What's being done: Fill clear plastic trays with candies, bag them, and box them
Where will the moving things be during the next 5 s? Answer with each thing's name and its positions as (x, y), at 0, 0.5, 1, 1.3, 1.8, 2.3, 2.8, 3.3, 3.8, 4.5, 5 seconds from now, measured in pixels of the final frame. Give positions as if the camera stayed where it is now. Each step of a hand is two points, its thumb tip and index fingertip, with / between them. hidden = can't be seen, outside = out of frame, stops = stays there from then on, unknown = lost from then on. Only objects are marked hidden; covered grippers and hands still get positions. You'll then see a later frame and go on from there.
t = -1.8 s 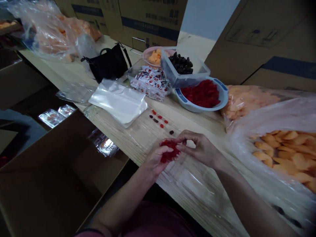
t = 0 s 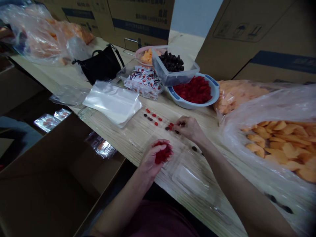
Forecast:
handful of red candies: (162, 152) (163, 154) (166, 157) (166, 157) (166, 158) (163, 153) (164, 154) (168, 155) (177, 165) (174, 164) (175, 167)
red gummy candy: (170, 128) (175, 127) (174, 135) (174, 135) (173, 134) (178, 129) stops
red gummy candy: hidden hidden hidden hidden hidden hidden hidden hidden (187, 147) (184, 134) (184, 134)
left hand: (167, 147)/(168, 143) (166, 147)/(168, 144) (165, 144)/(171, 146) (165, 145)/(172, 147) (165, 146)/(171, 147) (162, 142)/(168, 142) (163, 143)/(169, 143) (162, 142)/(173, 145) (175, 153)/(184, 155) (171, 150)/(179, 153) (173, 154)/(182, 157)
right hand: (174, 127)/(173, 129) (176, 127)/(176, 129) (178, 134)/(175, 136) (180, 132)/(177, 135) (179, 133)/(176, 135) (180, 129)/(181, 132) (182, 129)/(181, 131) (178, 143)/(177, 144) (189, 147)/(190, 146) (187, 152)/(186, 153) (185, 141)/(184, 144)

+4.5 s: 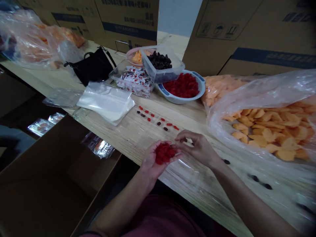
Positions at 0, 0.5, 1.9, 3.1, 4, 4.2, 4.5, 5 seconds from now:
handful of red candies: (165, 153) (166, 156) (181, 163) (185, 163) (199, 173) (197, 172) stops
left hand: (162, 141)/(169, 143) (164, 144)/(172, 146) (191, 158)/(183, 155) (178, 146)/(194, 151) (198, 160)/(208, 164) (195, 159)/(207, 162) (192, 155)/(205, 159) (193, 157)/(206, 161)
right hand: (176, 141)/(176, 142) (175, 133)/(175, 135) (194, 137)/(193, 139) (198, 139)/(197, 144) (212, 146)/(207, 146) (208, 144)/(204, 146) (211, 158)/(207, 157) (216, 165)/(215, 166)

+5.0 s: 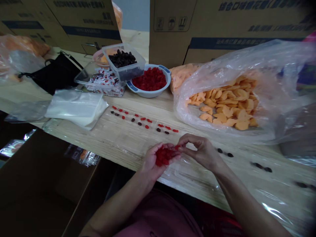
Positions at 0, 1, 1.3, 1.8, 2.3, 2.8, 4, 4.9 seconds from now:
handful of red candies: (165, 155) (173, 160) (179, 158) (184, 158) (192, 163) (192, 161) (202, 169) (205, 172)
red gummy candy: (178, 147) (174, 137) stops
red gummy candy: hidden hidden (189, 153) (190, 133) stops
red gummy candy: hidden hidden hidden hidden (200, 159) (197, 136) stops
left hand: (163, 144)/(171, 145) (171, 150)/(179, 150) (187, 152)/(186, 149) (192, 153)/(188, 151) (201, 154)/(196, 154) (181, 141)/(205, 150) (191, 146)/(219, 160) (196, 150)/(221, 161)
right hand: (179, 146)/(179, 147) (186, 157)/(184, 160) (190, 154)/(190, 155) (193, 133)/(191, 135) (204, 158)/(202, 158) (203, 137)/(198, 140) (209, 143)/(204, 144) (213, 147)/(209, 150)

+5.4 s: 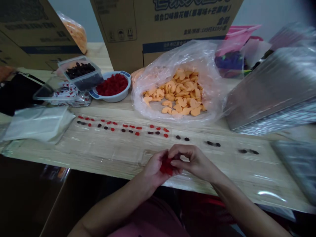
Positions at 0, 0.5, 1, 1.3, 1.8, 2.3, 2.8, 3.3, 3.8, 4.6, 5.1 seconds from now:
handful of red candies: (167, 166) (165, 161) (167, 160) (171, 159) (177, 163) (179, 161) (185, 165) (183, 165) (182, 165) (183, 164) (184, 168)
red gummy candy: hidden hidden hidden hidden hidden hidden (194, 143) (198, 134) (198, 135) (195, 135) (195, 135)
red gummy candy: hidden hidden hidden hidden hidden hidden hidden hidden hidden (192, 161) (202, 147)
left hand: (169, 151)/(174, 154) (162, 145)/(172, 150) (161, 142)/(177, 147) (166, 142)/(180, 147) (178, 152)/(186, 155) (171, 142)/(191, 152) (180, 147)/(198, 157) (179, 148)/(197, 158) (178, 149)/(195, 157) (174, 144)/(193, 152) (184, 153)/(199, 159)
right hand: (170, 161)/(170, 162) (180, 132)/(180, 136) (181, 134)/(179, 137) (179, 162)/(177, 159) (193, 137)/(191, 138) (188, 149)/(185, 150) (198, 144)/(196, 145) (205, 135)/(197, 136) (196, 136)/(197, 138) (195, 158)/(186, 156) (205, 148)/(202, 149)

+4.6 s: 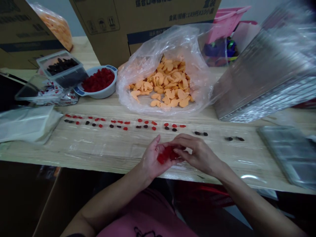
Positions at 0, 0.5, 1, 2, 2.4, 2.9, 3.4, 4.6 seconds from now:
handful of red candies: (167, 155) (168, 158) (164, 152) (169, 155) (172, 154) (175, 155) (177, 156) (177, 158)
red gummy candy: (174, 151) (185, 137) (182, 132) (184, 130) stops
left hand: (160, 136)/(175, 142) (169, 144)/(182, 149) (158, 133)/(176, 139) (171, 141)/(184, 146) (166, 136)/(185, 142) (173, 137)/(191, 144) (171, 135)/(191, 143) (175, 137)/(196, 146)
right hand: (177, 147)/(169, 146) (188, 138)/(186, 139) (184, 133)/(181, 134) (199, 125)/(198, 126) (187, 150)/(184, 149) (210, 129)/(207, 129) (191, 150)/(186, 147) (216, 128)/(213, 129)

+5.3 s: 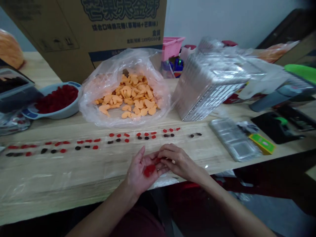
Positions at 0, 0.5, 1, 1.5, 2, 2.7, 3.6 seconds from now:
red gummy candy: (157, 161) (181, 133) (179, 132) (179, 132) (179, 132) (181, 133) (184, 133)
left hand: (147, 146)/(163, 151) (141, 142)/(159, 146) (144, 145)/(159, 148) (149, 148)/(164, 152) (147, 148)/(162, 152) (143, 145)/(159, 149) (153, 151)/(165, 153)
right hand: (164, 157)/(159, 159) (182, 134)/(179, 135) (153, 164)/(150, 167) (198, 127)/(197, 128) (184, 132)/(178, 133) (184, 132)/(182, 135) (166, 164)/(164, 168)

